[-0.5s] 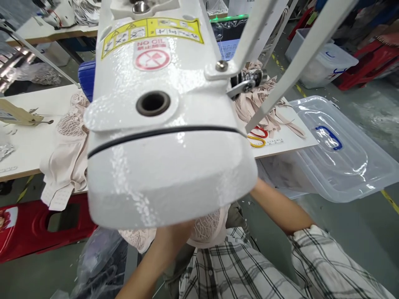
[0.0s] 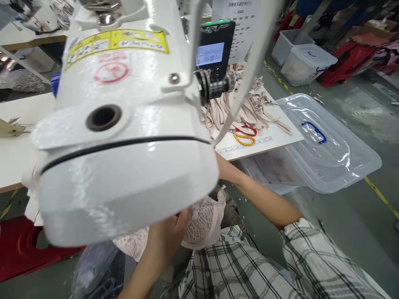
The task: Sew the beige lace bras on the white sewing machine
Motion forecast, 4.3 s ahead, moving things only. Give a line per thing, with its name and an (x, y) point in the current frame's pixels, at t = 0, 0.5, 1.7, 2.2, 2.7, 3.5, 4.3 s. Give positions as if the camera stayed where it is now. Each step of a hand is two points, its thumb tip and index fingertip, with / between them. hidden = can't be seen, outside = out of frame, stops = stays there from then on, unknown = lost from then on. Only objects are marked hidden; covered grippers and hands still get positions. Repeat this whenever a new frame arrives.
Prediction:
beige lace bra: (193, 226) (183, 212) (158, 221) (157, 233) (154, 234) (172, 212) (182, 218)
left hand: (187, 200)/(191, 192) (177, 203)/(183, 199) (202, 206)/(195, 190) (200, 202)/(198, 185) (196, 204)/(188, 189) (161, 197)/(160, 201) (170, 204)/(170, 198)
right hand: (188, 169)/(195, 168) (186, 169)/(186, 167) unknown

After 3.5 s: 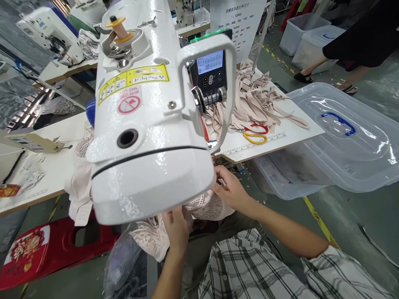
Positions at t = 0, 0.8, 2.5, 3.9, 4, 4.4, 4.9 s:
beige lace bra: (186, 213) (196, 218) (163, 234) (169, 248) (170, 249) (168, 240) (176, 231)
beige bra strap: hidden (206, 191) hidden hidden (212, 220) (207, 206) (208, 211)
left hand: (175, 199)/(175, 202) (183, 204)/(183, 199) (197, 223)/(191, 228) unknown
right hand: (208, 182)/(208, 178) (208, 193)/(210, 184) unknown

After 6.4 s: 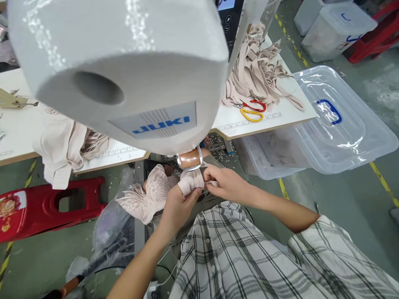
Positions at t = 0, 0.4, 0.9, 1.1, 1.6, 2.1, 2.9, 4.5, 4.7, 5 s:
beige lace bra: (170, 189) (168, 189) (169, 188) (167, 189) (154, 182) (152, 176) (157, 178) (150, 195) (154, 188) (156, 183)
beige bra strap: (211, 181) (211, 178) (208, 175) (207, 173) (196, 156) (199, 156) (194, 159) hidden hidden hidden
left hand: (202, 187)/(205, 189) (202, 184)/(199, 191) (200, 176)/(197, 179) (193, 180)/(193, 178) (189, 198)/(177, 169) (187, 180)/(191, 161) (188, 179)/(190, 162) (192, 173)/(188, 153) (193, 171)/(187, 152) (190, 174)/(183, 154)
right hand: (208, 184)/(207, 183) (204, 184)/(204, 184) (200, 179)/(200, 184) (202, 179)/(201, 181) (196, 160)/(201, 164) (195, 158)/(198, 159) (202, 158)/(193, 160) unknown

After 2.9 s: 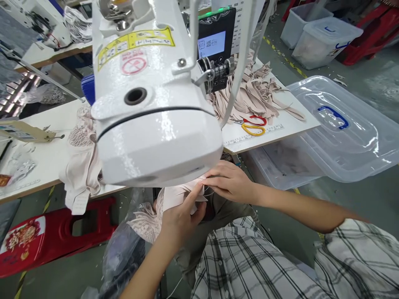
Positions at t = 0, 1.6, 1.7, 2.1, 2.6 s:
beige lace bra: (170, 202) (163, 220) (167, 212) (169, 207) (174, 204)
left hand: (199, 200)/(199, 183) (202, 194)/(196, 175) (202, 192)/(195, 174) (200, 194)/(192, 175) (202, 196)/(183, 177)

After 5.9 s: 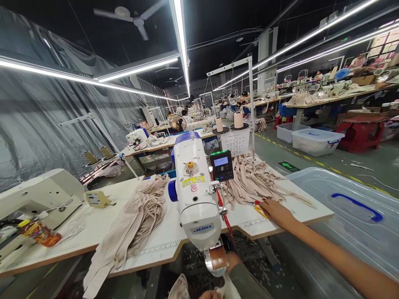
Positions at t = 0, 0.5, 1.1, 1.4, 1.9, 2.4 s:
red and yellow scissors: (259, 208) (273, 231) outside outside outside outside
right hand: (264, 207)/(259, 207) (273, 240)/(273, 239) outside outside outside outside/(248, 298)

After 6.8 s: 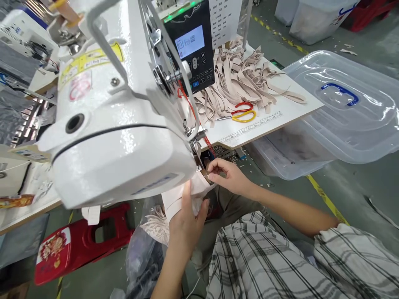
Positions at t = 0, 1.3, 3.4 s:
beige lace bra: (175, 206) (184, 216) (180, 216)
left hand: (201, 201)/(185, 180) (219, 215)/(221, 217) (147, 247)/(153, 255)
right hand: (207, 177)/(208, 174) (230, 209)/(237, 214) (205, 204)/(200, 200)

